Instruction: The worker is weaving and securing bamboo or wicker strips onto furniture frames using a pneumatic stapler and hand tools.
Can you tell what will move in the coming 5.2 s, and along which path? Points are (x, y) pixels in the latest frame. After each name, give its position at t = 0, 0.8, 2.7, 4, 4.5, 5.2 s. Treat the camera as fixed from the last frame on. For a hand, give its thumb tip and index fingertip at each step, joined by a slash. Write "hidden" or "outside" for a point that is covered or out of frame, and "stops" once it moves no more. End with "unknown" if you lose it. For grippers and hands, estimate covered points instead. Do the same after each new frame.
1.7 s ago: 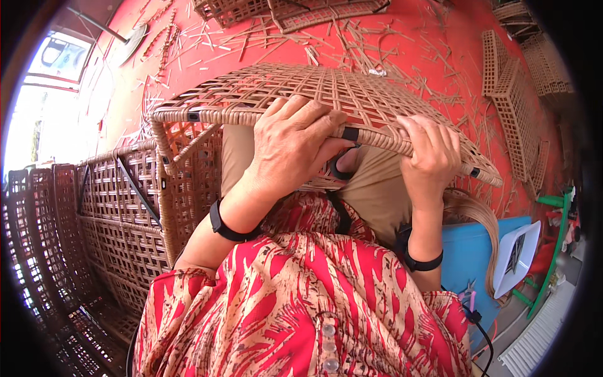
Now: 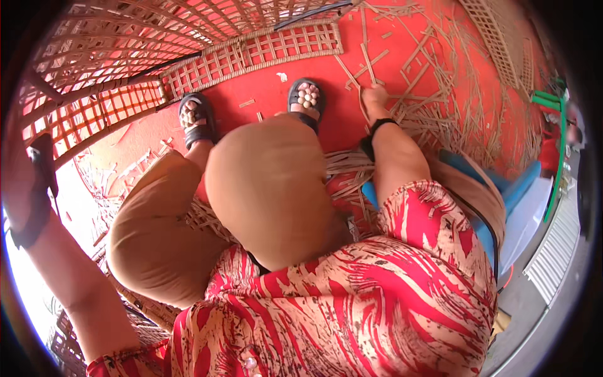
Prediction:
woven wicker frame panel: hidden (159, 2) outside (123, 238) (132, 246) (129, 228)
long wicker strip: hidden (441, 22) (417, 53) outside outside outside
right hand: (363, 84)/(364, 85) (416, 33)/(416, 34) (391, 61)/(394, 68) unknown

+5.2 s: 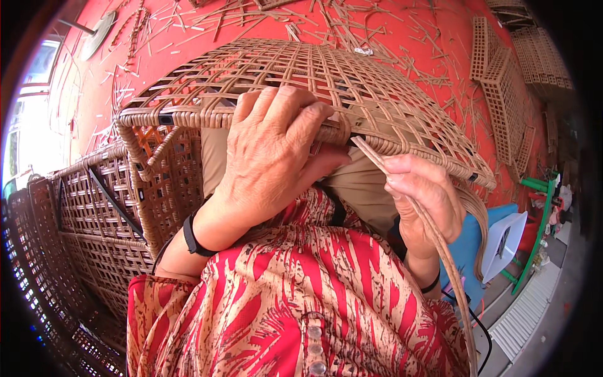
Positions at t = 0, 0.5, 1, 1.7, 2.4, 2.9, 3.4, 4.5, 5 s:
woven wicker frame panel: (306, 80) (321, 84) (323, 96) (324, 102) (362, 97) (365, 93) (370, 102) (355, 96) (376, 98)
long wicker strip: (438, 240) (440, 241) (434, 245) (430, 241) (442, 178) (436, 194) (427, 214) (434, 214) (432, 185)
left hand: (334, 158)/(329, 110) (331, 159)/(326, 116) (317, 181)/(312, 141) (324, 205)/(336, 134) (321, 107)/(315, 107) (309, 102)/(304, 100) (310, 114)/(330, 106) (301, 117)/(306, 106) (327, 109)/(328, 98)
right hand: (380, 186)/(394, 177) (380, 182)/(388, 168) (372, 208)/(383, 191) (363, 216)/(380, 197) (374, 144)/(382, 135) (372, 159)/(378, 148) (368, 187)/(381, 175) (380, 179)/(389, 165) (376, 145)/(385, 137)

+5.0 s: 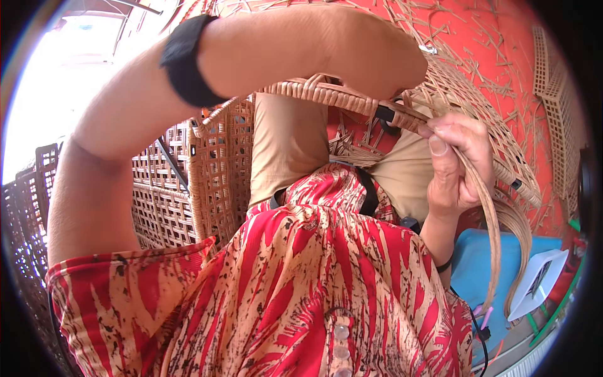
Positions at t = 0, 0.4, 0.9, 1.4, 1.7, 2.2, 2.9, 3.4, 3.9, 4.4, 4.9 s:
woven wicker frame panel: (429, 87) (427, 81) (437, 90) (427, 74) (427, 75) (405, 62) (356, 54) (360, 55) (367, 50) (371, 48) (373, 45)
long wicker strip: (481, 188) (495, 171) (489, 172) (484, 174) (468, 173) (492, 172) (466, 195) (484, 189) (489, 197) (435, 211) (440, 211)
left hand: (381, 95)/(383, 85) (389, 79)/(389, 74) (393, 90)/(387, 80) (390, 85)/(391, 82) (395, 86)/(395, 81) (382, 93)/(393, 69) (399, 134)/(405, 87) (404, 136)/(422, 83) (399, 132)/(422, 79) (395, 132)/(425, 77) (398, 133)/(434, 76)
right hand: (425, 136)/(435, 127) (439, 120)/(440, 108) (449, 134)/(448, 119) (440, 125)/(444, 115) (421, 114)/(428, 104) (442, 119)/(443, 109) (429, 137)/(435, 129) (443, 127)/(450, 119) (441, 135)/(449, 124) (415, 164)/(421, 154) (422, 152)/(421, 144)

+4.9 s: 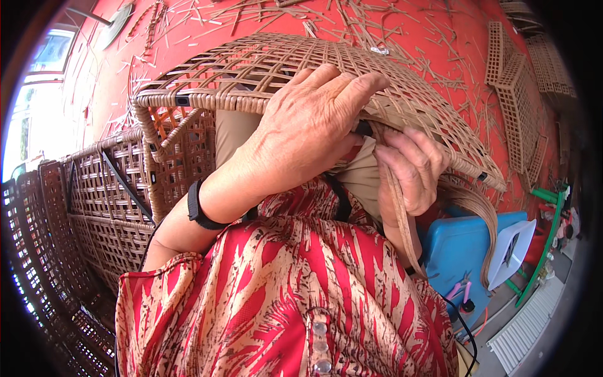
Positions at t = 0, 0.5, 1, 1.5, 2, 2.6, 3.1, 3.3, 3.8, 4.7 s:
woven wicker frame panel: (325, 58) (325, 63) (326, 64) (325, 66) (300, 70) (285, 75) (306, 73) (315, 72) (347, 94) (349, 92)
long wicker strip: (399, 205) (415, 206) (424, 205) (427, 198) (477, 163) (448, 187) (423, 204) (389, 225) (321, 259) (328, 246)
left hand: (352, 138)/(382, 82) (349, 139)/(374, 84) (352, 140)/(374, 86) (356, 137)/(384, 93) (360, 123)/(391, 79) (358, 135)/(374, 81) (367, 146)/(378, 125) (362, 147)/(376, 131) (342, 149)/(353, 134) (325, 140)/(336, 126)
right hand: (376, 153)/(374, 146) (382, 158)/(391, 152) (391, 156)/(398, 150) (390, 145)/(397, 135) (410, 111)/(414, 102) (397, 117)/(407, 108) (384, 139)/(393, 129) (376, 154)/(380, 144) (380, 235)/(390, 215) (367, 238)/(371, 223)

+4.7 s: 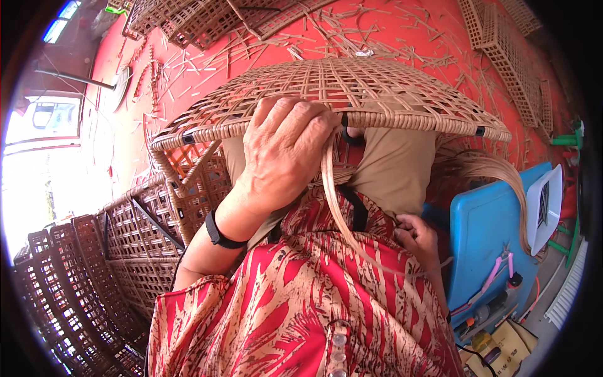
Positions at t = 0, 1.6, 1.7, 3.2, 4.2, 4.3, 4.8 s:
woven wicker frame panel: (330, 87) (423, 98) (423, 101) (309, 97) (302, 100) stops
long wicker strip: (349, 238) (304, 196) (306, 194) (377, 212) (380, 226) (377, 227) (348, 220)
gray pneumatic stapler: (495, 303) (500, 307) (499, 309) (450, 102) (446, 93) (445, 90) (450, 89)
left hand: (323, 137)/(327, 120) (314, 113)/(321, 102) (315, 116)/(327, 104) (362, 170)/(363, 154) (368, 182)/(367, 167) (367, 181)/(367, 166) (357, 173)/(354, 151)
right hand: (397, 231)/(398, 216) (501, 304)/(504, 309) (498, 303)/(502, 310) (503, 193)/(496, 154) (505, 171)/(487, 123) (504, 168)/(487, 119) (511, 171)/(498, 122)

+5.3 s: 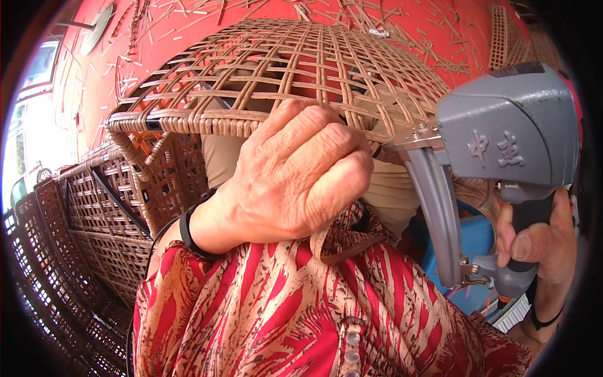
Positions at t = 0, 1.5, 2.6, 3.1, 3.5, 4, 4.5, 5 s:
woven wicker frame panel: (301, 74) (317, 78) (319, 76) (329, 73) (332, 77) (331, 77) (329, 76) (341, 74)
long wicker strip: (320, 250) (344, 257) (359, 261) (366, 263) (371, 256) (371, 257) (380, 257) (381, 251)
gray pneumatic stapler: (497, 151) (485, 119) (483, 120) (472, 114) (475, 105) (478, 102) (470, 97) (503, 115)
left hand: (351, 172)/(360, 156) (349, 191)/(364, 166) (368, 187)/(380, 171) (372, 196)/(384, 174) (366, 196)/(381, 170) (369, 195)/(384, 172) (375, 191)/(396, 172) (374, 189)/(396, 166)
right hand: (508, 250)/(509, 174) (520, 199)/(514, 159) (520, 202)/(516, 168) (531, 185)/(521, 150) (534, 182)/(522, 150) (531, 174)/(518, 144) (517, 160)/(505, 135) (537, 201)/(518, 152)

